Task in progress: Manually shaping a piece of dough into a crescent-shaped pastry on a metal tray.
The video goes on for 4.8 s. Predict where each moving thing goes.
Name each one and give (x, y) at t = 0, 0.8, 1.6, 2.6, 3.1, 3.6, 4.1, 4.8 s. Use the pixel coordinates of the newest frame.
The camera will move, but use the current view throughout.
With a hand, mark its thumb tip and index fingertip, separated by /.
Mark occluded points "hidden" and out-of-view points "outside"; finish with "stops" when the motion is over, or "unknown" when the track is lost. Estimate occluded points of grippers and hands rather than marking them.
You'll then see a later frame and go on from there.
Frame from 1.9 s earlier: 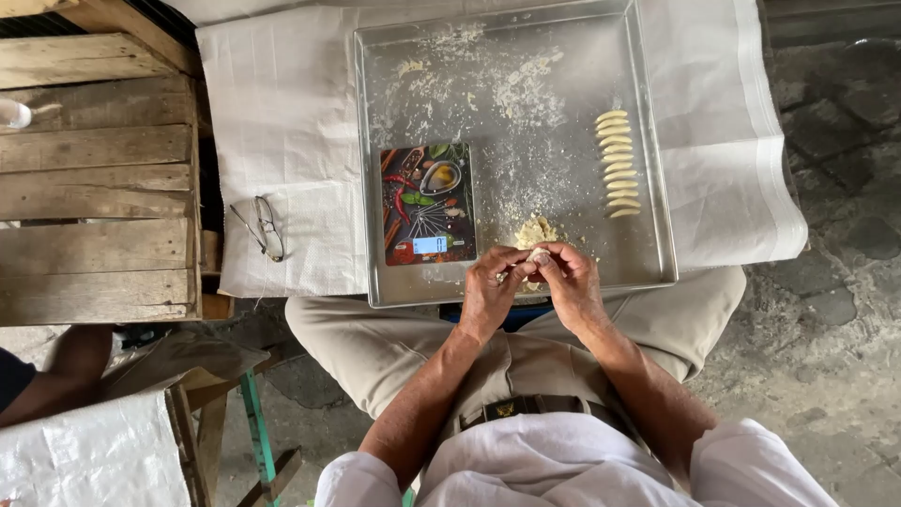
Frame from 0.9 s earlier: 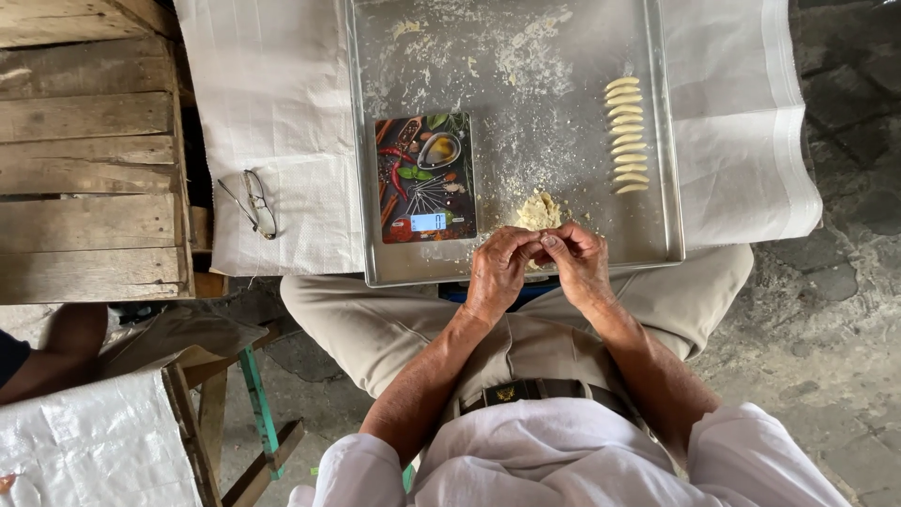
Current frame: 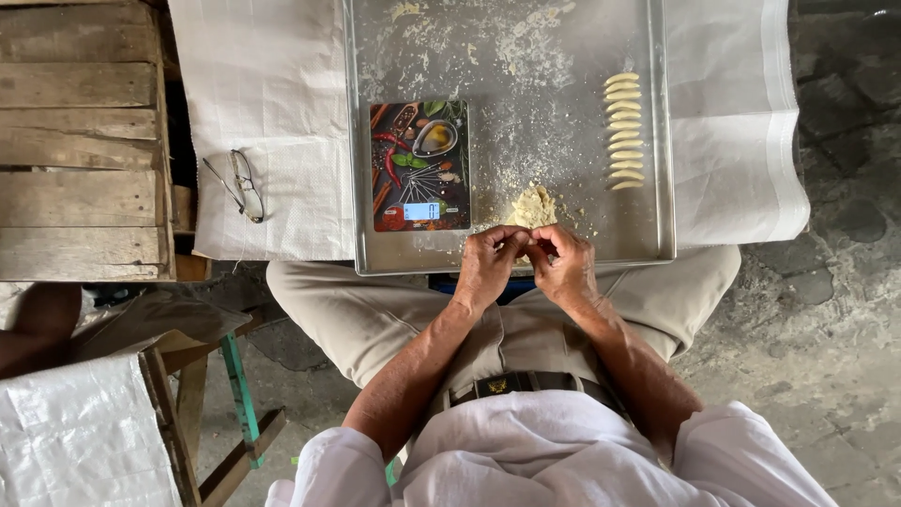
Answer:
left hand: (525, 231)/(532, 231) (522, 228)/(526, 217) (539, 223)/(543, 207) (541, 236)/(538, 231) (524, 222)/(519, 220) (526, 230)/(535, 216) stops
right hand: (526, 240)/(533, 236) (535, 222)/(534, 219) (540, 227)/(535, 224) (548, 224)/(544, 233) (542, 222)/(536, 224) stops

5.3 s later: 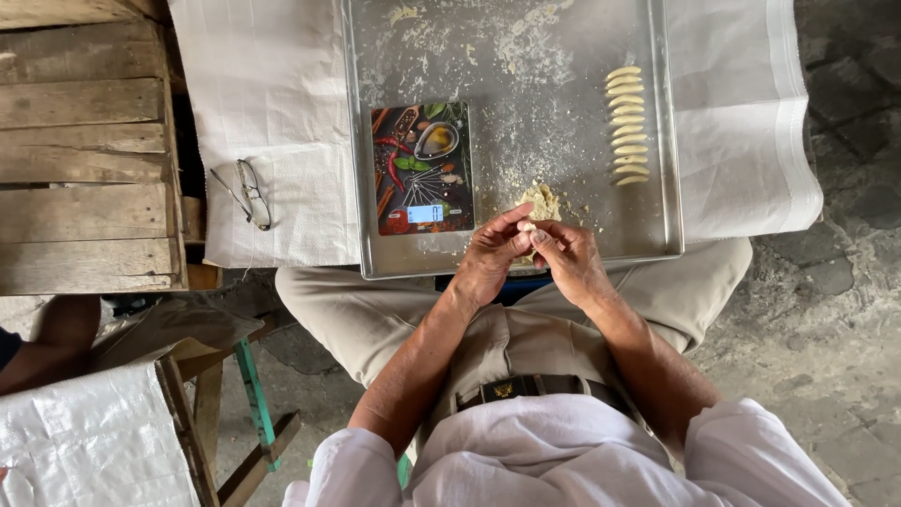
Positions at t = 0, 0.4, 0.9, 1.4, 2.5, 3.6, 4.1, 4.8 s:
left hand: (539, 236)/(536, 205) (540, 247)/(547, 223) (535, 233)/(529, 226) (522, 224)/(524, 217) (525, 225)/(524, 203) (515, 224)/(523, 216) (534, 238)/(518, 211) (526, 233)/(522, 218)
right hand: (529, 228)/(519, 237) (535, 228)/(531, 255) (526, 224)/(521, 234) (542, 205)/(528, 232) (533, 216)/(521, 224) (533, 230)/(532, 224) (534, 228)/(530, 227) (537, 226)/(533, 220)

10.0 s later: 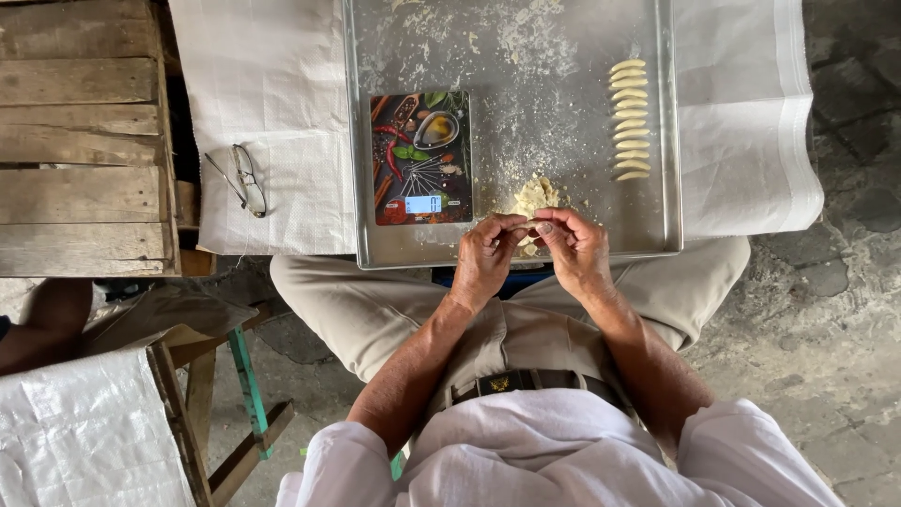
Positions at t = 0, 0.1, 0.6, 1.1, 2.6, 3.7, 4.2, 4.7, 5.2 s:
dough piece shaped into a crescent: (528, 224) (526, 226) (536, 214) hidden (529, 206) (637, 187) stops
left hand: (524, 228)/(525, 217) (525, 230)/(526, 220) (526, 211)/(534, 174) (470, 189)/(526, 135) (512, 207)/(523, 198) (511, 211)/(520, 214) stops
right hand: (542, 220)/(538, 213) (534, 225)/(535, 216) (557, 217)/(542, 207) (513, 151)/(535, 76) (542, 210)/(541, 205) (654, 193)/(654, 190) (648, 187)/(652, 174) (646, 187)/(656, 175) (649, 189)/(655, 180)

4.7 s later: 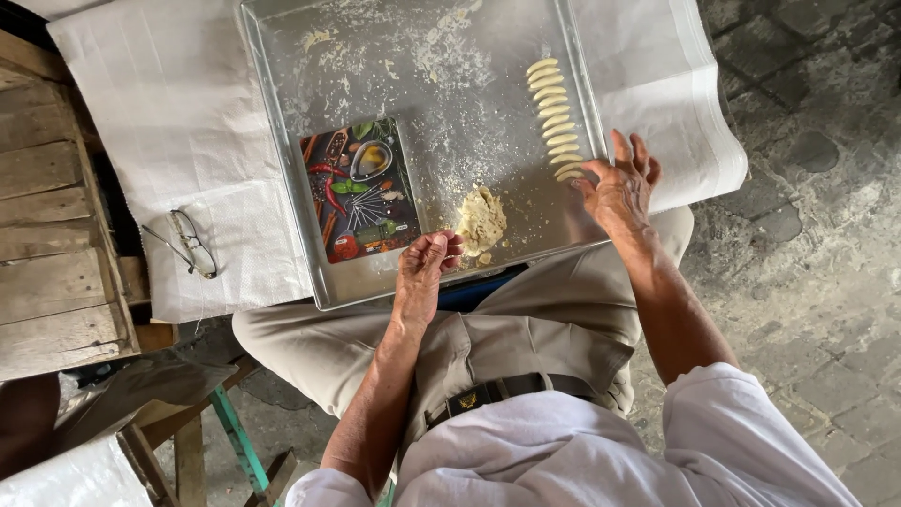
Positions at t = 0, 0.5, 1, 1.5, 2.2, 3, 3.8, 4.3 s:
left hand: (442, 235)/(454, 236) (442, 236)/(455, 237) (443, 237)/(455, 237) (478, 244)/(468, 214) (471, 245)/(468, 209) (461, 252)/(468, 212) (469, 248)/(462, 222) (477, 246)/(470, 225)
right hand: (579, 181)/(585, 169) (582, 183)/(586, 173) (585, 180)/(589, 167) (516, 216)/(512, 212) (484, 235)/(484, 227) (496, 234)/(500, 235) (483, 227)/(483, 215) (476, 232)/(476, 237)

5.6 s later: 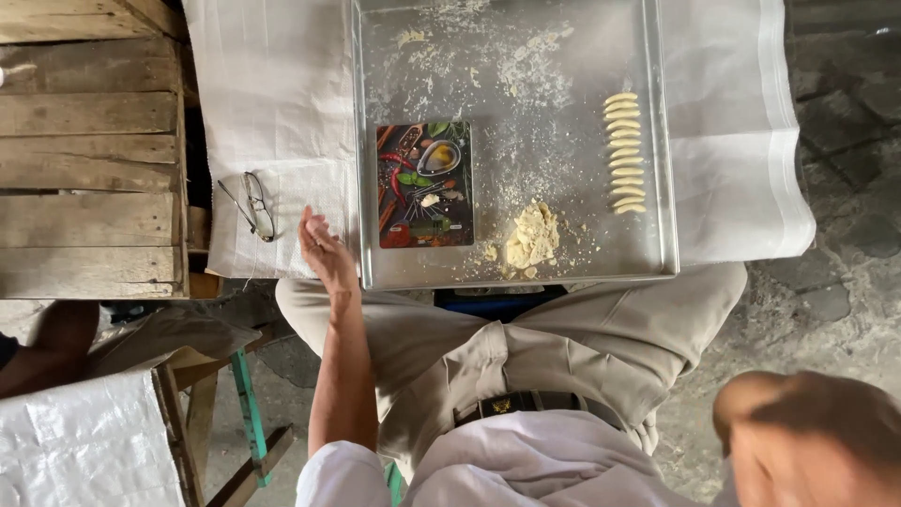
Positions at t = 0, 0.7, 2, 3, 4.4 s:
left hand: (309, 221)/(307, 207) (327, 226)/(318, 207) (348, 203)/(342, 183) (359, 204)/(360, 191) (407, 202)/(400, 186)
right hand: (819, 401)/(835, 482) (769, 337)/(668, 306) (567, 240)/(560, 239) (552, 263)/(556, 270) (552, 221)/(542, 209)

